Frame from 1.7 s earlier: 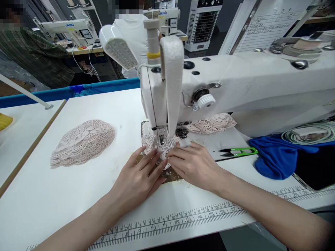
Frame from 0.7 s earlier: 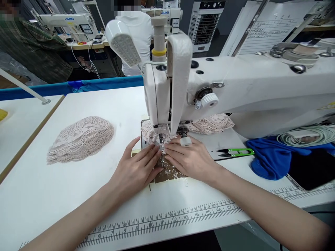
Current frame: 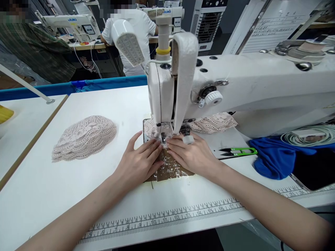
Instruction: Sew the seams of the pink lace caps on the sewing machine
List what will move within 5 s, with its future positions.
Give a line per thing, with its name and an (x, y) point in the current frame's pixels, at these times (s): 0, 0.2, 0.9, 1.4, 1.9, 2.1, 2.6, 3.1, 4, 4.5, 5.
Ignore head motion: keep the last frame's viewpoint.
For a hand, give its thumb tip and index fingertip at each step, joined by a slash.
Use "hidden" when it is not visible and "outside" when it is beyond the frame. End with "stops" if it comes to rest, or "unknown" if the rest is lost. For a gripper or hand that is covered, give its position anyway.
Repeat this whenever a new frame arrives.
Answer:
pink lace cap piece: (160, 132) (159, 131) (159, 132) (161, 163) (165, 165) (165, 165) (166, 165) (167, 163) (167, 152) (166, 153) (165, 149)
left hand: (163, 159)/(166, 147) (163, 157)/(165, 145) (159, 151)/(159, 137) (152, 151)/(160, 147) (161, 157)/(167, 148) (161, 157)/(166, 147) (162, 157)/(167, 146) (162, 155)/(166, 144) (159, 164)/(167, 154) stops
right hand: (170, 149)/(167, 146) (170, 148)/(168, 144) (173, 145)/(169, 145) (176, 154)/(166, 155) (173, 150)/(171, 150) (172, 150)/(172, 149) (172, 150)/(170, 146) (172, 148)/(169, 142) (177, 154)/(171, 158) (177, 154)/(170, 157) (177, 152)/(168, 153)

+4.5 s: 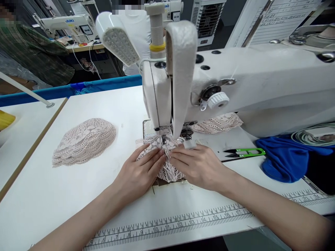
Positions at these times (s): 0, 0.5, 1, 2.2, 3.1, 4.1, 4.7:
pink lace cap piece: (167, 156) (166, 153) (165, 148) (155, 136) (154, 133) (140, 159) (161, 191)
left hand: (158, 165)/(168, 157) (158, 166)/(168, 157) (157, 163)/(168, 156) (162, 162)/(168, 149) (162, 162)/(165, 148) (174, 190)/(171, 181) (147, 157)/(147, 159)
right hand: (179, 158)/(171, 161) (179, 155)/(169, 157) (177, 155)/(168, 154) (177, 150)/(169, 148) (179, 149)/(168, 148) (172, 163)/(155, 159) (177, 165)/(170, 172)

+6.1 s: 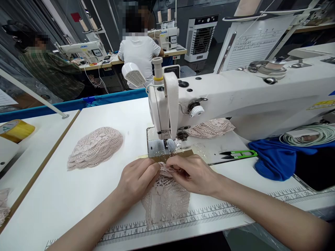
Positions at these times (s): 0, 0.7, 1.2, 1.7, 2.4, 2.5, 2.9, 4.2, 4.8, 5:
pink lace cap piece: (166, 194) (177, 198) (177, 200) (188, 201) (188, 195) (188, 195) (186, 189) (186, 179) (186, 178) (187, 176)
left hand: (157, 167)/(159, 169) (162, 170)/(166, 168) (161, 170)/(164, 170) (166, 172)/(162, 179) (167, 171)/(172, 164) (167, 171)/(171, 165) (166, 165)/(172, 161) (167, 161)/(170, 154) (165, 160)/(169, 151) (164, 159)/(168, 151)
right hand: (173, 169)/(167, 168) (174, 171)/(172, 173) (175, 172)/(173, 174) (173, 163)/(173, 168) (171, 153)/(170, 154) (169, 156)/(166, 150) (172, 155)/(170, 152) (174, 151)/(173, 148) stops

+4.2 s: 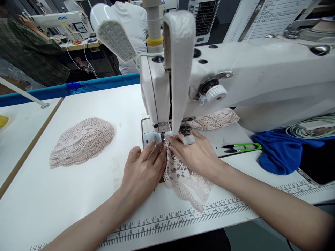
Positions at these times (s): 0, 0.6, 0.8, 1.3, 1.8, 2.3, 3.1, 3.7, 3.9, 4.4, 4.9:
pink lace cap piece: (185, 176) (186, 174) (186, 172) (181, 158) (174, 143) (173, 143) (173, 142) (171, 146) (171, 145) (170, 144) (175, 139)
left hand: (165, 157)/(168, 148) (163, 155)/(167, 145) (162, 154)/(166, 145) (158, 161)/(169, 148) (157, 141)/(163, 142) (165, 147)/(165, 147) (162, 145)/(166, 152) (165, 163)/(169, 157) (165, 169)/(169, 158) (164, 168)/(169, 156) (163, 139)/(160, 149)
right hand: (172, 145)/(171, 141) (173, 144)/(171, 139) (174, 144)/(172, 139) (181, 150)/(177, 155) (181, 143)/(175, 143) (173, 141)/(174, 142) (175, 139)/(177, 141) (179, 157)/(176, 160) (180, 158)/(174, 160) (178, 155)/(177, 161) (185, 137)/(191, 142)

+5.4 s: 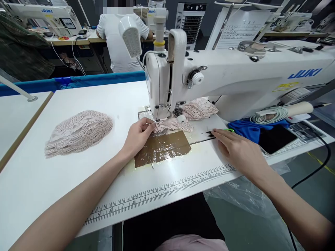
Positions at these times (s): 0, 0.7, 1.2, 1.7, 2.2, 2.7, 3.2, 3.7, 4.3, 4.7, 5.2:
green thread snips: (221, 132) (194, 141) (167, 132) (165, 134) (165, 133) stops
left hand: (155, 124)/(154, 128) (160, 128)/(158, 133) (154, 124)/(152, 127) (153, 124)/(151, 126) stops
right hand: (223, 141)/(212, 132) (200, 142)/(191, 138) (176, 138)/(164, 127) (170, 137)/(168, 133) (169, 136)/(168, 134) (168, 135)/(169, 134) (166, 133)/(168, 133) (166, 134)/(168, 133) (165, 132)/(167, 131) (165, 134)/(168, 133) (166, 134)/(168, 134)

